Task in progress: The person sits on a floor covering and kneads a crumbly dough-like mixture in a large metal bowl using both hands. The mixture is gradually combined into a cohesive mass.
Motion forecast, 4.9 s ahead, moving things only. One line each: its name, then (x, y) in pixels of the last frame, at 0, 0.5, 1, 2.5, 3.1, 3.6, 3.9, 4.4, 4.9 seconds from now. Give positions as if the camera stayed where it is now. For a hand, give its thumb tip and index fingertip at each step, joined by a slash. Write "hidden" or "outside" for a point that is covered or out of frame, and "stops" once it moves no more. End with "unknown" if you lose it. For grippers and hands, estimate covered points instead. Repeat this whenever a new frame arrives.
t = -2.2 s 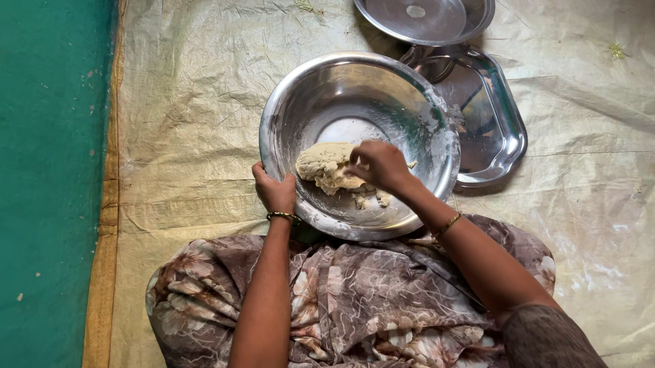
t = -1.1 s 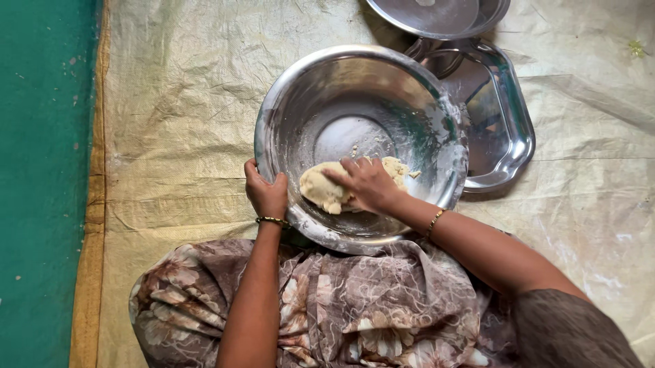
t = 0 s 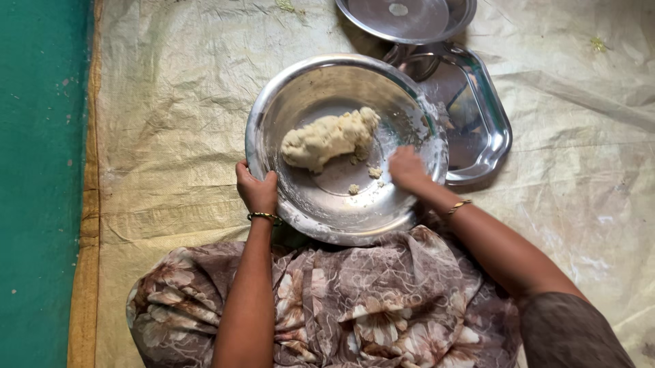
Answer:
pale dough lump: (327, 139) (327, 139) (327, 139) (323, 132) (339, 177) (333, 165) (329, 149) (330, 138) (337, 185)
right hand: (393, 154)/(397, 153) (348, 183)/(347, 192) (360, 155)/(364, 156) (335, 126)/(316, 108) (365, 187)/(357, 188) (319, 193)/(309, 155) (305, 144)/(310, 131) (323, 137)/(328, 128) (356, 165)/(356, 154)

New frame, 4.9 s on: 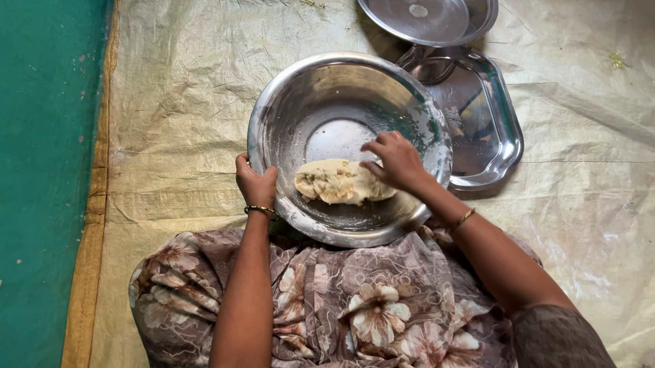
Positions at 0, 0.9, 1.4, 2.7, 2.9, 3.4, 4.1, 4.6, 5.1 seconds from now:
pale dough lump: (344, 181) (335, 172) (386, 155) (348, 144) (350, 156) (362, 194) (353, 170) (339, 162) (336, 173)
large steel mixing bowl: (350, 149) (351, 149) (357, 147) (362, 143) (363, 145) (361, 148) (357, 149) stops
right hand: (364, 163)/(364, 152) (335, 178)/(328, 141) (373, 166)/(363, 140) (319, 144)/(330, 117) (339, 171)/(329, 135) (338, 216)/(334, 184) (314, 151)/(319, 136) (335, 171)/(321, 159) (326, 197)/(331, 149)

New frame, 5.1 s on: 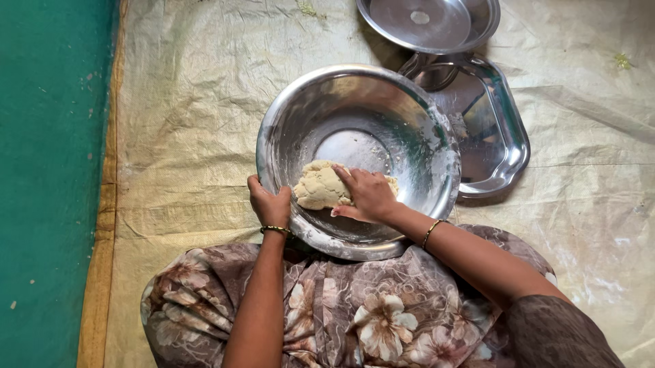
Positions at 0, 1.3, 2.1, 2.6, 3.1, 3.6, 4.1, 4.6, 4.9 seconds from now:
pale dough lump: (341, 187) (352, 173) (345, 186) (346, 182) (335, 167) (342, 188) (346, 195) (349, 181) (384, 142)
right hand: (332, 212)/(335, 163) (387, 150)/(385, 150) (359, 141)/(355, 142) (324, 213)/(321, 165) (308, 157)/(320, 140) (368, 181)/(357, 169) (340, 218)/(329, 179) (340, 184)/(330, 155) (373, 144)/(376, 103)

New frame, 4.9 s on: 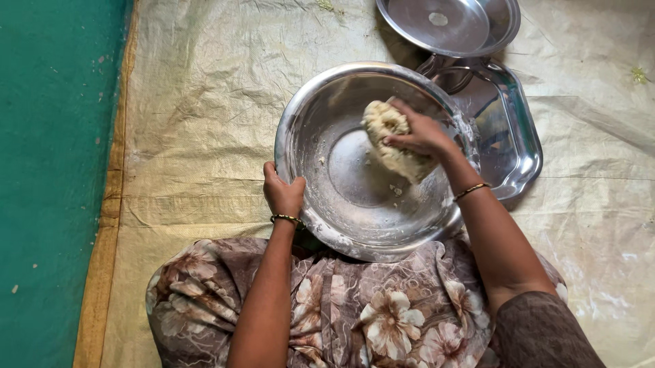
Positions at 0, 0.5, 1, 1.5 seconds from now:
pale dough lump: (397, 141) (375, 175) (377, 150) (358, 155)
right hand: (386, 143)/(391, 102) (364, 168)/(350, 152) (369, 148)/(365, 115) (347, 180)/(334, 168)

